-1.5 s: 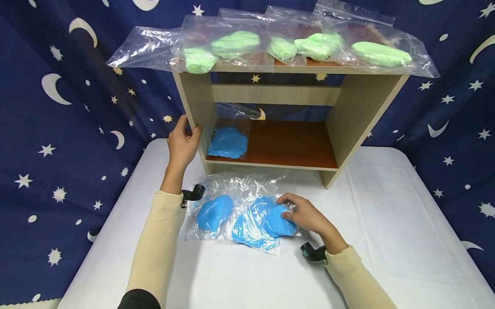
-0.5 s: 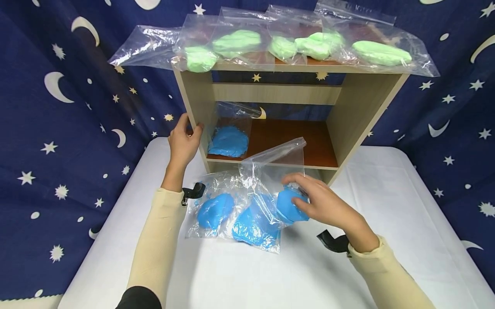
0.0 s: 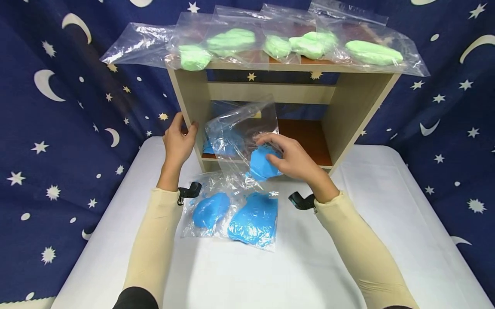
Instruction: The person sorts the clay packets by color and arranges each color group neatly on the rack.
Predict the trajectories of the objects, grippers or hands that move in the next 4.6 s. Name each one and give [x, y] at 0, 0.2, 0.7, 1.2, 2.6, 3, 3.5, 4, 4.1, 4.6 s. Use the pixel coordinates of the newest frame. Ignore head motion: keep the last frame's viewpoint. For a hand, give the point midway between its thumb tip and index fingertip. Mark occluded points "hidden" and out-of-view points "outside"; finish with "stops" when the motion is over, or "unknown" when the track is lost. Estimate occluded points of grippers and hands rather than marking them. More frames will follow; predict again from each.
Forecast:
small blue clay packet: [265, 162] [262, 160] [257, 152] [258, 149] [251, 150] stops
right hand: [271, 151] [268, 146] [268, 141] [268, 136] [260, 149] [276, 170] [284, 187] [277, 199] stops

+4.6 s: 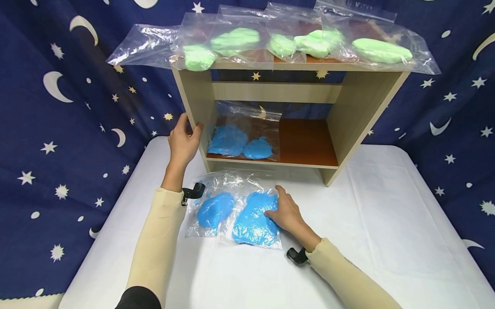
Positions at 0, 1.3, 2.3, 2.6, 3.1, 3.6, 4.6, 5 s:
large flat blue clay packet: [256, 220] [264, 221] [286, 187] [295, 154] [286, 136] [288, 145] [284, 141] [284, 141]
right hand: [280, 198] [275, 208] [299, 177] [307, 142] [303, 124] [306, 133] [275, 144] unknown

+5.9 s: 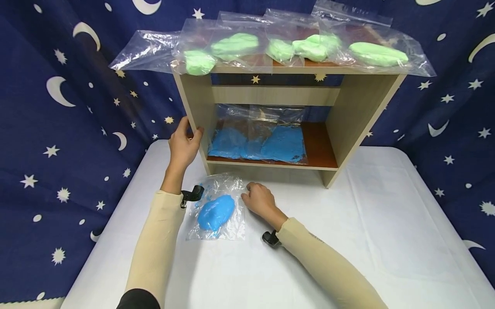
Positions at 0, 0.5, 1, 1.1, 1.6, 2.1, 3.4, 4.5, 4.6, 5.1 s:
oval blue clay packet: [216, 212] [216, 212] [220, 212] [225, 213] [271, 213] [289, 205] [289, 215] [302, 176] [305, 167] [305, 144]
right hand: [252, 191] [247, 194] [251, 193] [256, 194] [294, 193] [314, 192] [298, 204] [312, 165] [315, 155] [320, 129]

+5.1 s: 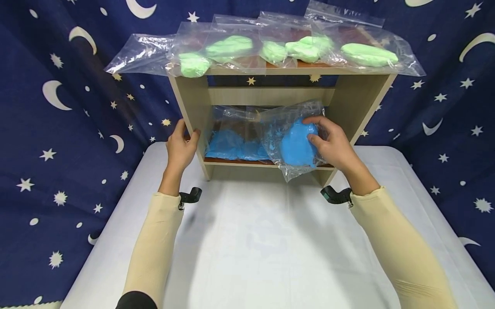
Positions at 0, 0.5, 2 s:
oval blue clay packet: [299, 143] [302, 156] hidden
right hand: [314, 129] [324, 141] unknown

